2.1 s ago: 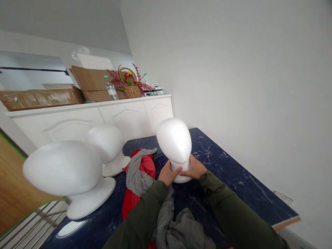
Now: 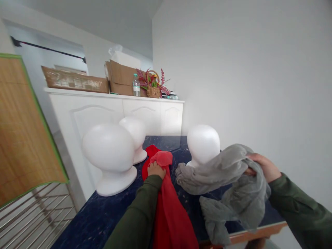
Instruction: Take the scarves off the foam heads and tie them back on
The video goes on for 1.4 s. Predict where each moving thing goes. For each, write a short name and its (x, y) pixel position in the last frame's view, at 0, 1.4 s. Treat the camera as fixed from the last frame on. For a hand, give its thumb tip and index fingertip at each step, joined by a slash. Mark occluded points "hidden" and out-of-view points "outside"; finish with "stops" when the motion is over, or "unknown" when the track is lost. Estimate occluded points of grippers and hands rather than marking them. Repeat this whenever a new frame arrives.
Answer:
gray scarf: (231, 181) (225, 200)
right hand: (243, 155)/(251, 169) (245, 194)/(245, 193)

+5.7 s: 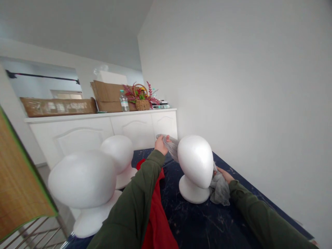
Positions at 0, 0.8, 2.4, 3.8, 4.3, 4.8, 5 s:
white foam head: (196, 167) (196, 167) (196, 167) (185, 163) (209, 142) (208, 143) (208, 146)
gray scarf: (217, 185) (205, 201) (183, 204) (192, 193) (203, 171) (201, 172) (202, 174)
left hand: (163, 136)/(165, 135) (180, 201)/(184, 190) unknown
right hand: (215, 166)/(215, 173) (214, 197)/(209, 199) (187, 213)/(192, 202) (203, 184)/(202, 172) (215, 160)/(217, 155) (215, 162)/(217, 160) (217, 166)/(224, 162)

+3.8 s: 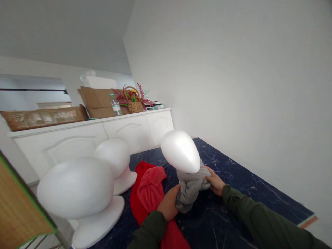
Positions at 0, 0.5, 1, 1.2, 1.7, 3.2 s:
white foam head: (182, 158) (205, 135) stops
gray scarf: (192, 187) (202, 165) (201, 166) (204, 165) stops
coral pink scarf: (155, 195) (155, 195) (155, 195) (155, 195) (174, 235) (172, 215)
left hand: (186, 201)/(188, 182) (182, 204)/(181, 184) (180, 199)/(182, 189) (175, 192)/(177, 186) (159, 186)/(160, 183) (157, 187)/(166, 182)
right hand: (203, 177)/(202, 166) (213, 153)/(215, 148) (214, 155)/(215, 153) (216, 158)/(223, 154) outside/(177, 230) (171, 187)/(165, 189)

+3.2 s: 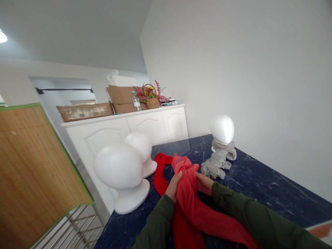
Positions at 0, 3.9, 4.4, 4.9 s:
coral pink scarf: (192, 197) outside (205, 116) (246, 189)
left hand: (180, 171)/(186, 168) (153, 215)/(172, 187) (145, 115)/(149, 112) (180, 196)/(176, 195)

